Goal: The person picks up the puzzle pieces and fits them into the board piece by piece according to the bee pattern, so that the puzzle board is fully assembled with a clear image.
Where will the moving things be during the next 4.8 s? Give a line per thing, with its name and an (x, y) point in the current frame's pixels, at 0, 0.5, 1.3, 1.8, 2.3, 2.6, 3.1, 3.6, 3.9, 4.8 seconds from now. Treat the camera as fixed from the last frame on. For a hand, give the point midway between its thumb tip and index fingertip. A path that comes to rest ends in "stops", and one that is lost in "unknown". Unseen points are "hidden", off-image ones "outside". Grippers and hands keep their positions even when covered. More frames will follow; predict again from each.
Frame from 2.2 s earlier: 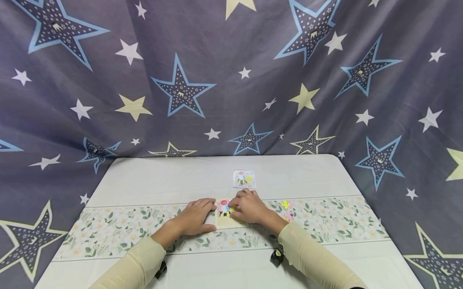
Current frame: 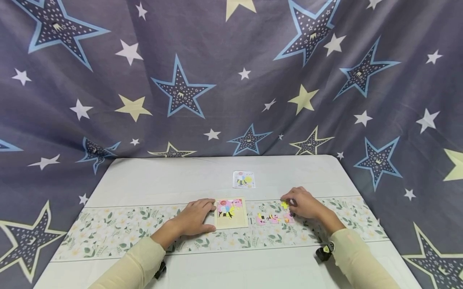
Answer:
yellow bee-face puzzle piece: (285, 206) (285, 206) (268, 205) (254, 208) (240, 212) stops
right hand: (280, 203) (281, 204) (264, 203) (250, 206) (237, 210) (233, 210) (233, 211) (237, 209) (243, 209) (254, 220)

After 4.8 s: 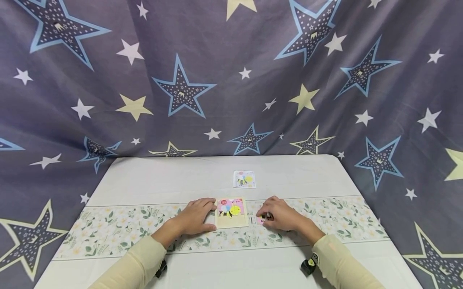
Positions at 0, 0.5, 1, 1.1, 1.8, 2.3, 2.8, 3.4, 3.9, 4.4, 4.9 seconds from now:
pink puzzle piece with bee tail stripes and heart: (260, 220) (260, 220) (255, 217) (253, 217) (240, 219) (227, 222) (222, 221) stops
right hand: (254, 219) (254, 219) (249, 217) (247, 217) (234, 218) (222, 220) (218, 220) (217, 219) (216, 220) (216, 220) (226, 214)

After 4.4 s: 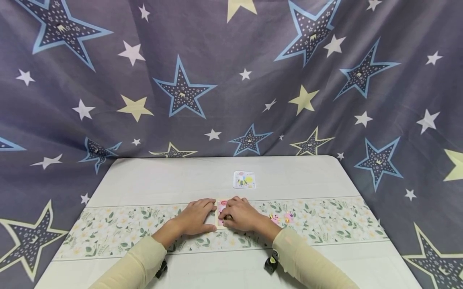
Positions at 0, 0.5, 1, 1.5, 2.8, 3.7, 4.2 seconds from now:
pink puzzle piece with bee belly and legs: (274, 219) hidden hidden hidden (274, 219) (264, 217) (254, 218)
right hand: (217, 220) (226, 215) (239, 209) (252, 210) (267, 219) (257, 215) (248, 216)

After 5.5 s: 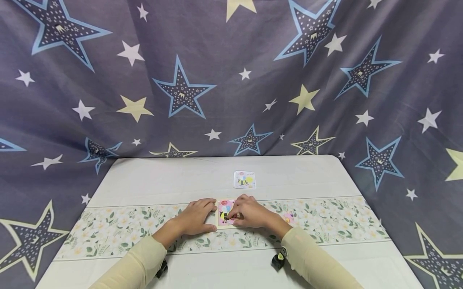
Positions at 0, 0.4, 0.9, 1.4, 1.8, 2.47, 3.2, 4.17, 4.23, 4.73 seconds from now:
right hand: (226, 221) (225, 221) (226, 222) (228, 218) (239, 215) (255, 211) (276, 208) (283, 217) (283, 218) (279, 217)

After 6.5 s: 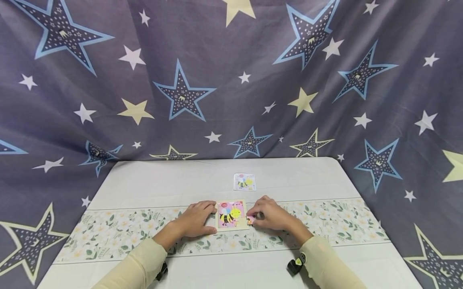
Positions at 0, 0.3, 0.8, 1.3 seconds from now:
pink corner puzzle piece with small yellow picture: (250, 221) (245, 222) (239, 222) hidden
right hand: (244, 219) (239, 220) (234, 221) unknown

